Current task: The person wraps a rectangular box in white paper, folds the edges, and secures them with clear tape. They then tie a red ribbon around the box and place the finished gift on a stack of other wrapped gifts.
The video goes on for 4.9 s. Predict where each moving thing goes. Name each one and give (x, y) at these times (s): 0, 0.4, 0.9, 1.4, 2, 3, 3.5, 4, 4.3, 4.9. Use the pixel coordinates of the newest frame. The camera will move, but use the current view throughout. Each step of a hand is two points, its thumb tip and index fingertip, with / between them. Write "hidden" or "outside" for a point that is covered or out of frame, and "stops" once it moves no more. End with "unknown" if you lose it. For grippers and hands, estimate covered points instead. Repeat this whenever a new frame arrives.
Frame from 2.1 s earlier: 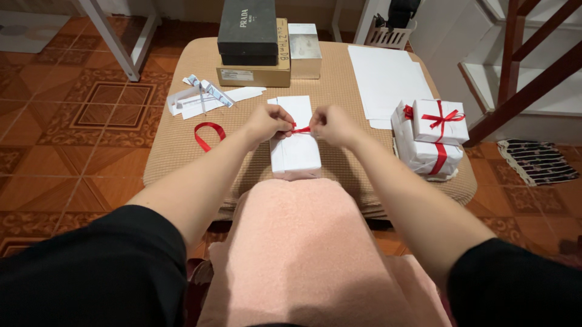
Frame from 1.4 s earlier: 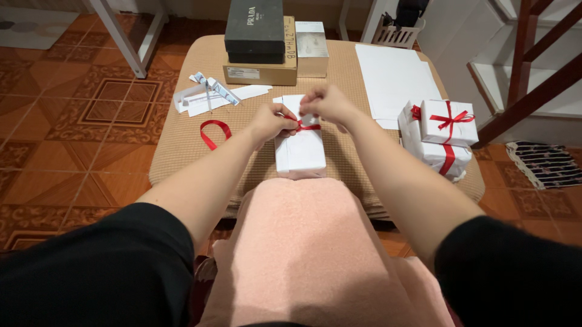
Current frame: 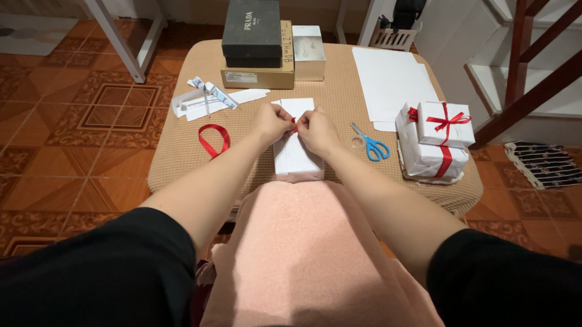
long white wrapped gift box: (297, 141) (297, 141) (297, 141) (297, 141) (299, 138) (311, 122) (326, 130) (318, 117) (314, 111) (320, 120)
red ribbon tied in a bow: (295, 126) (295, 129) (290, 130) (297, 129) (299, 129) (313, 120) (328, 130) (324, 111) (324, 98) (328, 101)
left hand: (293, 125)/(290, 124) (293, 125)/(291, 122) (292, 122)/(291, 123) (285, 125)/(283, 123) (276, 140)/(288, 125) (283, 133)/(284, 114) (294, 140)/(296, 117) (299, 138)/(287, 117) (310, 131)/(276, 119) (279, 98)/(268, 101)
right hand: (300, 124)/(303, 126) (301, 127)/(304, 127) (298, 127)/(300, 126) (314, 131)/(316, 131) (316, 141)/(306, 131) (337, 138)/(337, 118) (354, 151)/(355, 131) (353, 118)/(349, 105) (354, 96)/(338, 88) (363, 75)/(342, 82)

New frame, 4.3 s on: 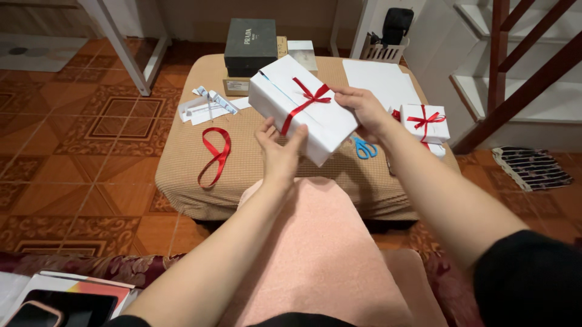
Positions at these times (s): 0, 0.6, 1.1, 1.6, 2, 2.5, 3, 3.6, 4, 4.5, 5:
long white wrapped gift box: (304, 109) (309, 117) (309, 118) (320, 116) (327, 119) (323, 122) (314, 121) (308, 120) (318, 115) (308, 112) (314, 111)
red ribbon tied in a bow: (312, 99) (316, 102) (315, 101) (325, 106) (333, 121) (328, 125) (320, 116) (307, 114) (319, 105) (305, 100) (313, 99)
left hand: (300, 125)/(271, 117) (273, 97)/(264, 103) (275, 103)/(259, 111) (279, 118)/(263, 111) (290, 140)/(263, 100) (258, 110)/(264, 94) (246, 106)/(246, 111) (246, 131)/(255, 134) (288, 127)/(288, 128) (288, 131)/(274, 128) (299, 129)/(284, 128)
right hand: (338, 97)/(325, 92) (345, 79)/(328, 86) (359, 104)/(347, 110) (371, 105)/(366, 99) (387, 98)/(378, 79) (388, 101)/(377, 83) (360, 77)/(349, 72) (323, 59)/(318, 72) (325, 49)/(319, 60) (366, 103)/(358, 107) (344, 118)/(338, 108)

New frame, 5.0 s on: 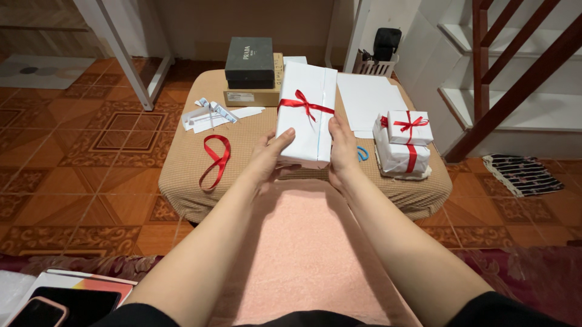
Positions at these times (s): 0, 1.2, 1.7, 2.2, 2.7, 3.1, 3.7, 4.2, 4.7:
long white wrapped gift box: (306, 114) (298, 118) (283, 111) (273, 120) (276, 115) (281, 123) (317, 114) (344, 122) (352, 134)
red ribbon tied in a bow: (306, 104) (289, 130) (285, 115) (276, 120) (279, 117) (273, 127) (311, 103) (339, 109) (349, 121)
stack of white gifts with red bows: (405, 142) (405, 142) (405, 142) (405, 142) (405, 142) (405, 142) (405, 142) (405, 142) (415, 130)
left hand: (292, 130)/(279, 131) (265, 101)/(260, 118) (252, 109)/(259, 108) (236, 115)/(258, 101) (245, 103)/(256, 103) (265, 99)/(252, 114) (282, 91)/(284, 103) (339, 135)/(319, 123) (352, 142)/(326, 134)
right hand: (333, 121)/(328, 113) (308, 117)/(318, 83) (323, 110)/(329, 88) (316, 131)/(310, 119) (318, 132)/(307, 126) (302, 136)/(316, 117) (334, 126)/(330, 123) (361, 130)/(351, 132) (377, 158)/(424, 124)

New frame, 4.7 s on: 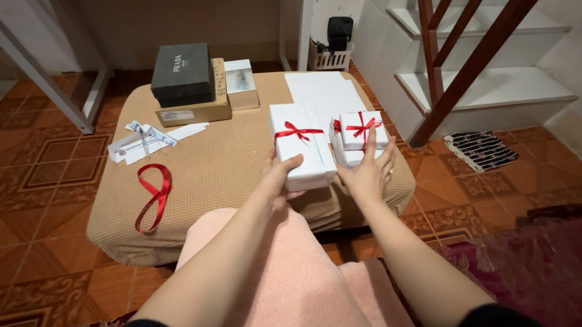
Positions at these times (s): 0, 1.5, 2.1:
long white wrapped gift box: (302, 145) (284, 81) (278, 78)
red ribbon tied in a bow: (296, 132) (280, 70) (274, 66)
stack of white gifts with red bows: (361, 141) (322, 74) (313, 67)
left hand: (301, 157)/(277, 147) (281, 80)/(280, 91) (275, 76)/(272, 85)
right hand: (333, 167)/(375, 126) (311, 97)/(335, 69) (301, 92)/(323, 62)

